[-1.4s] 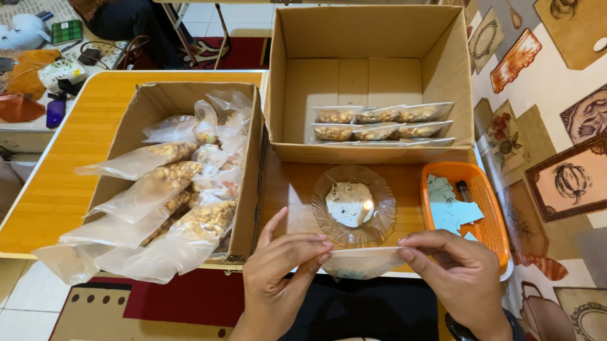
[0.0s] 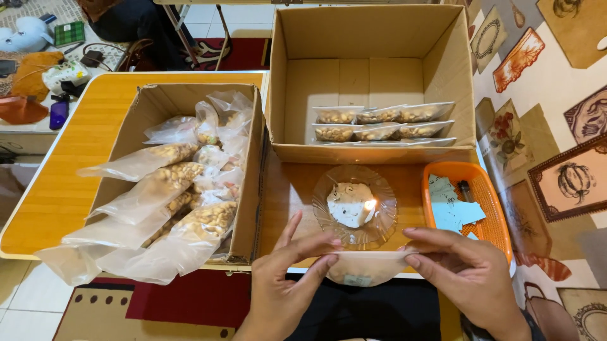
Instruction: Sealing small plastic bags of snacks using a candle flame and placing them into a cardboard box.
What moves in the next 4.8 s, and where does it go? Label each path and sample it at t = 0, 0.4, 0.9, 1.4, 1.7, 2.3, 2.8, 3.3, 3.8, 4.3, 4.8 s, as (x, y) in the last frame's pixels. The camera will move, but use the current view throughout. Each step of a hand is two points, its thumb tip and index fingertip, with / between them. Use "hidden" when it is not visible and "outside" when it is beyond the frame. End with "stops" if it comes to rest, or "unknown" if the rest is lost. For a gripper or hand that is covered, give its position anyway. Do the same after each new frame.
small clear snack bag with blue label: (366, 268) (365, 261) (363, 280) (356, 273) (367, 260) (371, 269) (371, 267) (365, 276) (354, 285) (354, 277) (368, 270)
left hand: (336, 256)/(335, 235) (334, 261)/(336, 265) (355, 275)/(362, 275) (339, 262)/(340, 261) (333, 255)/(337, 257) (327, 262)/(337, 272) (348, 272)/(340, 269) (340, 270)/(336, 267) (350, 279)/(349, 276) (341, 269)/(339, 269) (337, 262)/(337, 263)
right hand: (409, 264)/(408, 233) (408, 261)/(403, 256) (363, 279)/(366, 273) (382, 264)/(380, 256) (406, 253)/(406, 247) (418, 262)/(410, 259) (411, 265)/(413, 250) (413, 267)/(403, 263) (359, 278)/(355, 274) (379, 270)/(377, 259) (408, 261)/(408, 255)

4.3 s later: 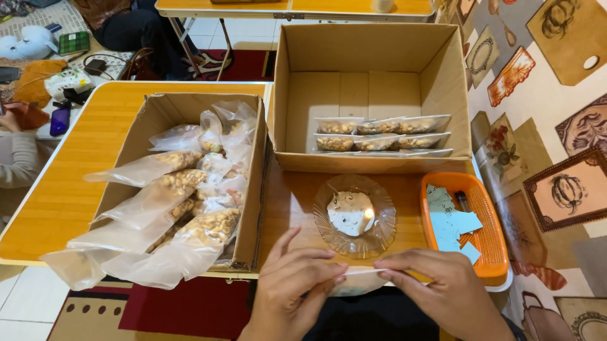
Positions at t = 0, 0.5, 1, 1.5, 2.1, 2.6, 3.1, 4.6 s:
small clear snack bag with blue label: (358, 282) (372, 275) (376, 281) (376, 277) (376, 265) (376, 264) (363, 270) (372, 271)
left hand: (346, 274)/(344, 273) (343, 267)/(342, 267) (345, 270)/(349, 268) (338, 268)/(347, 276) (347, 260)/(351, 258) (352, 259)/(351, 264) (357, 262)/(356, 264) (336, 258)/(344, 259)
right hand: (382, 276)/(380, 266) (410, 267)/(410, 262) (422, 273)/(418, 265) (422, 268)/(415, 267) (416, 264)/(416, 255) (414, 262)/(411, 262) (363, 270)/(362, 262) (415, 264)/(410, 256)

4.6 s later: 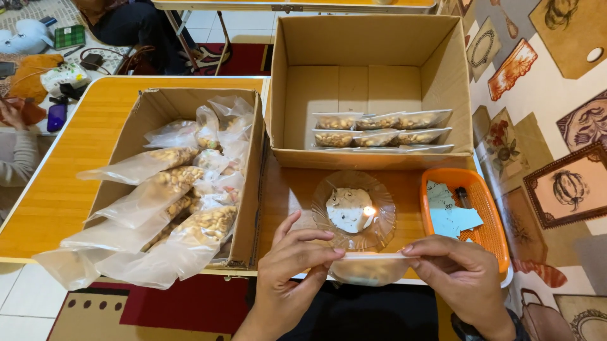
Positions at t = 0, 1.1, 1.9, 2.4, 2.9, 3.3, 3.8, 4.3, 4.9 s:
small clear snack bag with blue label: (369, 269) (365, 273) (367, 284) (361, 277) (365, 278) (375, 269) (386, 249) (392, 230) (389, 228)
left hand: (333, 256)/(340, 258) (341, 264)/(343, 250) (362, 274)/(363, 276) (354, 273)/(360, 269) (343, 266)/(349, 259) (353, 255)/(358, 249) (358, 237)/(359, 241) (361, 221)/(359, 235) (357, 220)/(355, 232)
right hand: (413, 262)/(408, 254) (400, 268)/(395, 254) (368, 282)/(366, 266) (367, 277)/(362, 264) (396, 260)/(393, 258) (409, 245)/(404, 245) (402, 225)/(401, 225) (402, 200)/(400, 204) (396, 196)/(394, 199)

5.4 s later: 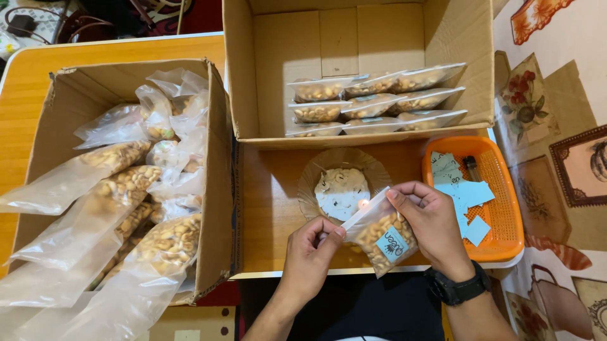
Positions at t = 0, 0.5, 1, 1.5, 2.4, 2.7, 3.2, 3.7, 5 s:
small clear snack bag with blue label: (382, 236) (378, 239) (376, 244) (372, 248) (368, 265) (370, 276) (362, 310) (361, 315) (338, 249)
left hand: (342, 230)/(341, 243) (338, 234)/(338, 248) (334, 241)/(331, 257) (329, 249)/(326, 264) (323, 272)/(322, 282) (351, 271)/(354, 262) (357, 304)/(360, 294) (349, 313)/(350, 307) (314, 213)/(320, 216)
right hand: (388, 194)/(386, 197) (384, 196)/(383, 201) (378, 201)/(378, 204) (372, 207)/(373, 210) (365, 223)/(367, 227) (374, 244)/(374, 239) (362, 297)/(356, 289) (383, 286)/(361, 286) (374, 228)/(370, 233)

